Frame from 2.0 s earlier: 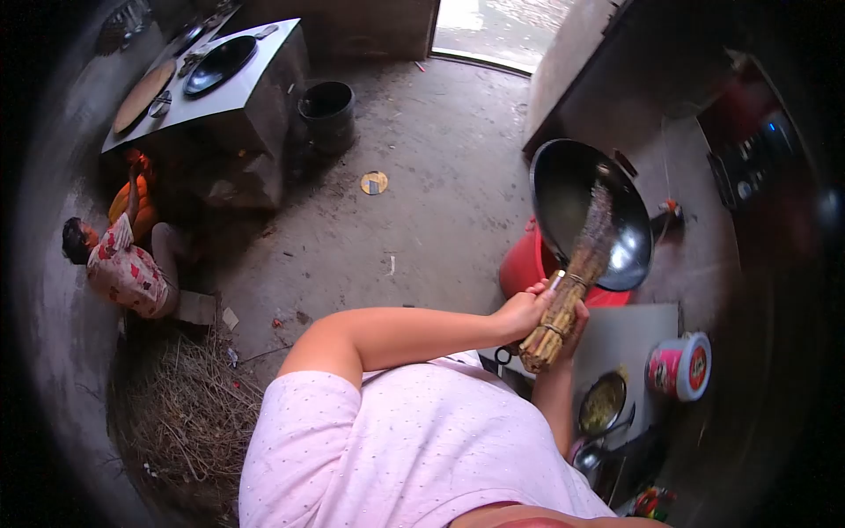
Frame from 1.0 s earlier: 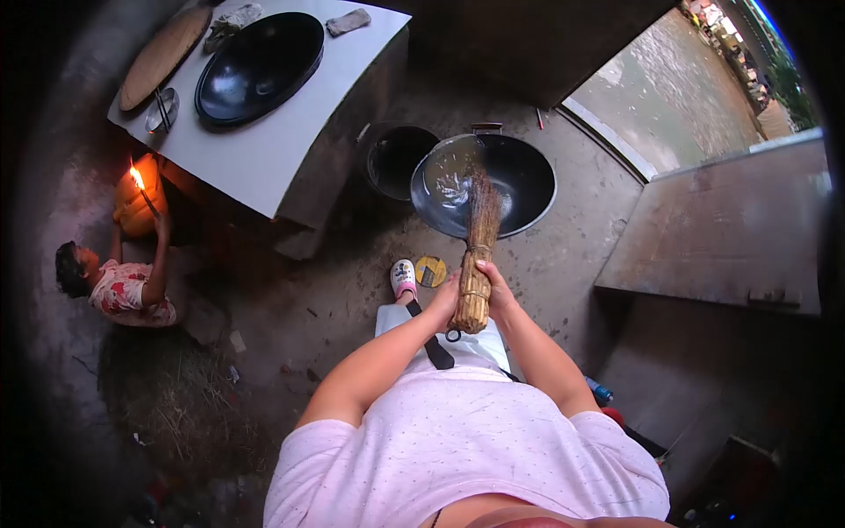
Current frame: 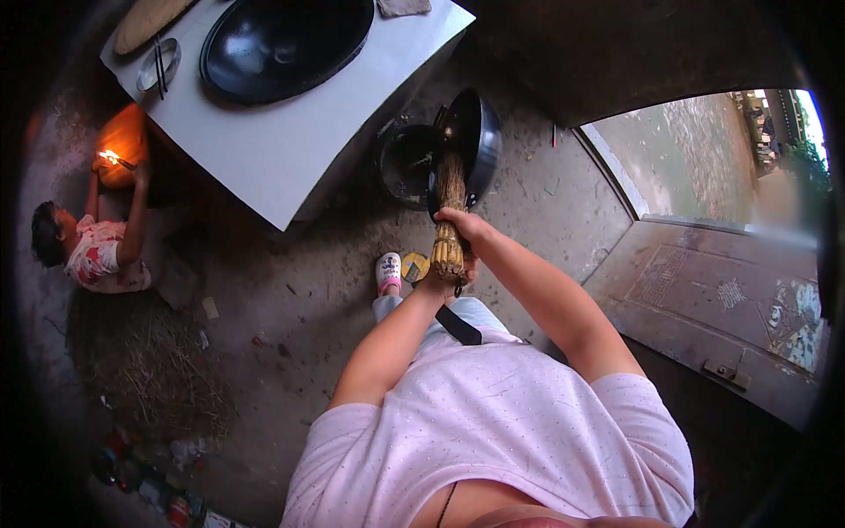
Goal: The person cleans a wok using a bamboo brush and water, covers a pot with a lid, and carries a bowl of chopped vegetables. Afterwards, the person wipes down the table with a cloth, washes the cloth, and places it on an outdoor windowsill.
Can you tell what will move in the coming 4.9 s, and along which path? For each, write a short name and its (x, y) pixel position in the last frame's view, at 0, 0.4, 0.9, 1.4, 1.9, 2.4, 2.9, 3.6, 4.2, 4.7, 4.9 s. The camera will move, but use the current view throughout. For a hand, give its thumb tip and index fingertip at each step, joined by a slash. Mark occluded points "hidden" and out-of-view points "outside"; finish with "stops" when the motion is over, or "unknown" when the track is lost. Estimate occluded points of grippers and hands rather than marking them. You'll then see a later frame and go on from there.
black wok with wooden handle: (466, 154) (456, 157) (575, 221) (606, 434) (594, 495) (599, 477) (587, 470) (575, 454) stops
bamboo brush: (450, 214) (452, 212) (524, 228) (587, 434) (578, 486) (583, 475) (568, 482) (559, 461) stops
left hand: (456, 238)/(466, 244) (449, 230)/(463, 241) (534, 234)/(537, 251) (586, 446)/(579, 446) (577, 496)/(572, 494) (583, 483)/(579, 483) (561, 489)/(559, 486) (546, 477)/(545, 476) stops
right hand: (436, 213)/(438, 229) (445, 203)/(437, 220) (544, 223)/(528, 226) (596, 445)/(588, 448) (580, 499)/(580, 489) (585, 485)/(583, 480) (572, 489)/(568, 488) (595, 469)/(592, 468) (606, 463)/(612, 462) (552, 470)/(553, 469) (549, 476)/(555, 473)

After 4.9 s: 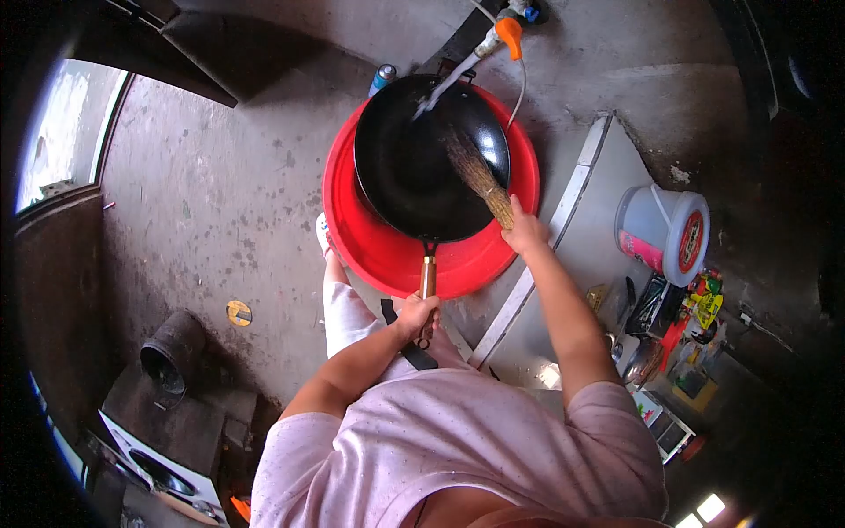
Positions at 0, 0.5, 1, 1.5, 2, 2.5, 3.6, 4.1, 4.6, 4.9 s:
bamboo brush: (481, 178) (488, 195) (475, 115) (469, 224) (463, 215) (472, 186) (457, 208) (472, 224) (441, 219) (435, 213)
left hand: (439, 302)/(436, 304) (437, 307)/(433, 308) (438, 306)/(434, 307) (434, 307)/(431, 309) (430, 301)/(426, 302) (435, 293)/(431, 293) (424, 304)/(420, 307) (425, 300)/(420, 302) (420, 295)/(415, 297) (416, 290)/(411, 290)
right hand: (504, 233)/(515, 196) (528, 229)/(520, 197) (502, 145)/(497, 107) (516, 238)/(490, 213) (508, 221)/(480, 202) (490, 236)/(506, 200) (513, 55)/(544, 56) (533, 253)/(503, 222) (491, 236)/(456, 213) (486, 229)/(449, 207)

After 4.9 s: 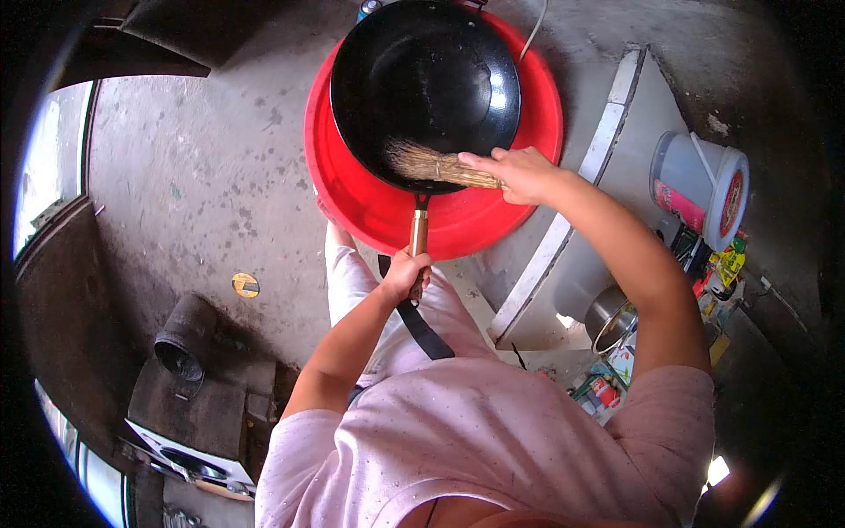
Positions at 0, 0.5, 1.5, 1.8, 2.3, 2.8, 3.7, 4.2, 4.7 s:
black wok with wooden handle: (425, 96) (430, 100) (440, 99) (435, 97) (428, 92) (427, 95) (447, 99) (437, 94) (428, 108)
bamboo brush: (449, 168) (480, 166) (489, 169) (482, 168) (512, 104) (481, 167) (454, 190) (529, 116) (406, 200)
left hand: (431, 259)/(426, 259) (433, 262)/(427, 263) (442, 262)/(437, 261) (438, 261)/(433, 261) (427, 254)/(422, 254) (425, 257)/(421, 258) (433, 264)/(427, 264) (419, 263)/(412, 263) (403, 303)/(403, 298)
right hand: (516, 184)/(468, 158) (545, 186)/(503, 161) (547, 192)/(508, 162) (546, 191)/(504, 160) (588, 161)/(553, 122) (554, 205)/(512, 165) (515, 223)/(477, 182) (540, 162)/(541, 157) (430, 230)/(402, 232)

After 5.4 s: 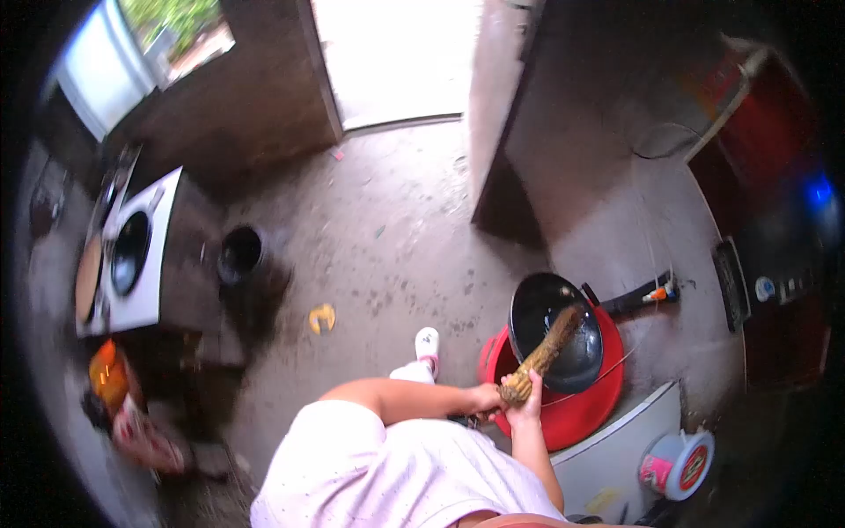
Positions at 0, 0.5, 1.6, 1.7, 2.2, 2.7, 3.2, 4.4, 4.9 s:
black wok with wooden handle: (556, 333) (381, 272) (206, 208) (212, 186) (350, 329) outside outside outside outside
bamboo brush: (541, 354) (329, 315) (176, 220) (181, 200) (242, 368) outside outside outside hidden
left hand: (507, 408)/(505, 410) (338, 360)/(342, 370) (188, 252)/(188, 255) (181, 227)/(179, 228) (229, 373)/(230, 383) outside outside outside outside
right hand: (536, 373)/(519, 373) (337, 335)/(329, 346) (178, 218)/(183, 230) (183, 198)/(188, 211) (217, 366)/(219, 364) outside outside outside unknown

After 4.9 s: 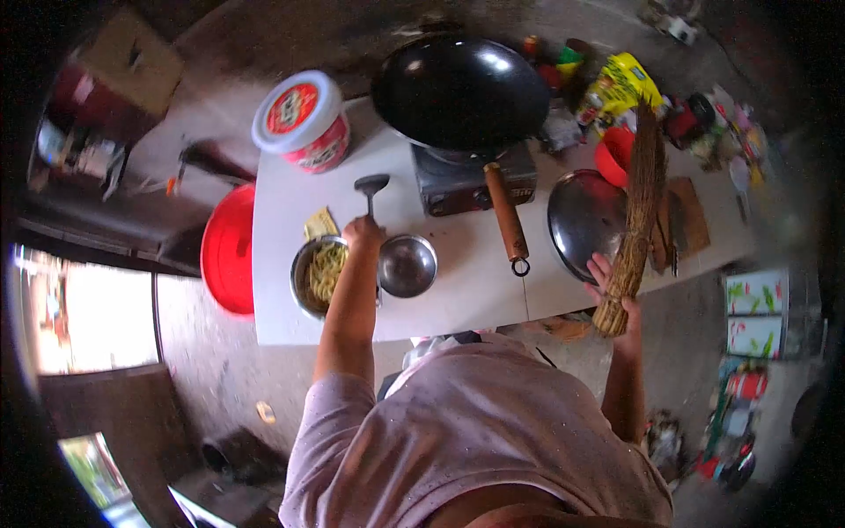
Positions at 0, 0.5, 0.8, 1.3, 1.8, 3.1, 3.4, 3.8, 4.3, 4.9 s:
bamboo brush: (635, 222) (652, 285) (653, 256) (652, 279) (616, 374) (616, 365) (611, 382) (670, 375) (684, 190) (445, 299)
metal spatula: (371, 215) (334, 207) (305, 153) (433, 81) hidden hidden hidden hidden hidden hidden
round metal lid: (590, 226) (590, 226) (590, 226) (590, 226) (590, 226) (604, 132) (475, 85) (471, 91) (471, 105) (471, 105)
left hand: (384, 229)/(369, 226) (343, 209)/(336, 224) (342, 166)/(336, 176) (447, 103)/(440, 94) (505, 109)/(494, 96) (644, 115)/(626, 80) (487, 66)/(466, 46) (492, 77)/(479, 72) (338, 246)/(335, 240) (388, 315)/(393, 317)
right hand: (628, 297)/(609, 259) (628, 327)/(615, 296) (625, 300)/(620, 282) (632, 333)/(634, 320) (618, 368)/(611, 371) (614, 378)/(607, 379) (614, 379)/(608, 380) (654, 370)/(648, 369) (677, 258)/(668, 236) (499, 374)/(479, 363)

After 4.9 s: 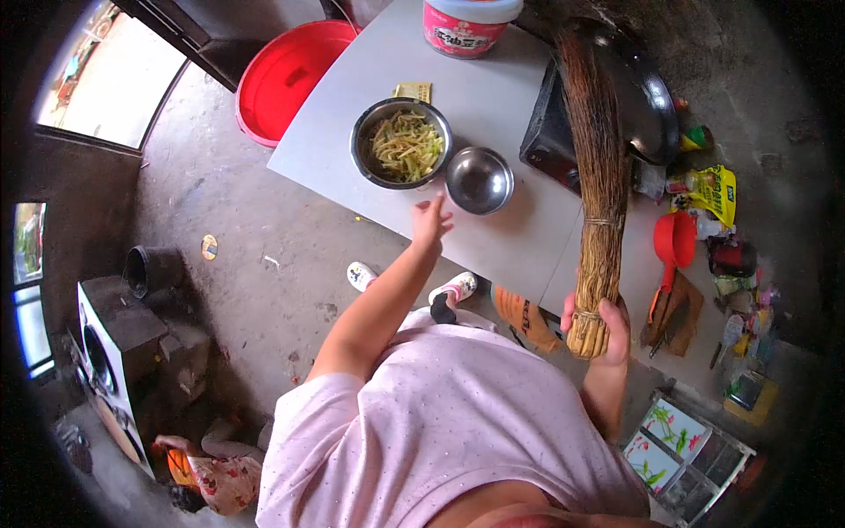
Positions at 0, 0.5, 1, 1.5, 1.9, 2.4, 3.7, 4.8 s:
bamboo brush: (598, 198) (425, 158) (275, 68) (121, 137) (69, 144) (50, 209) (56, 342) (76, 394)
steel bowl of chopped vegetables: (401, 144) (383, 139) (314, 137) (125, 189) (75, 225) (52, 224) (58, 337) (80, 401)
left hand: (444, 194)/(437, 202) (349, 149)/(350, 152) (291, 149)/(291, 155) (124, 208)/(128, 210) (79, 241)/(81, 240) (54, 236)/(56, 235) (63, 337)/(64, 336) (89, 407)/(90, 406)
right hand: (607, 300)/(581, 281) (422, 258)/(410, 238) (284, 113)/(282, 126) (124, 141)/(129, 143) (72, 145)/(77, 143) (51, 196)/(55, 201) (52, 331)/(57, 332) (75, 392)/(77, 394)

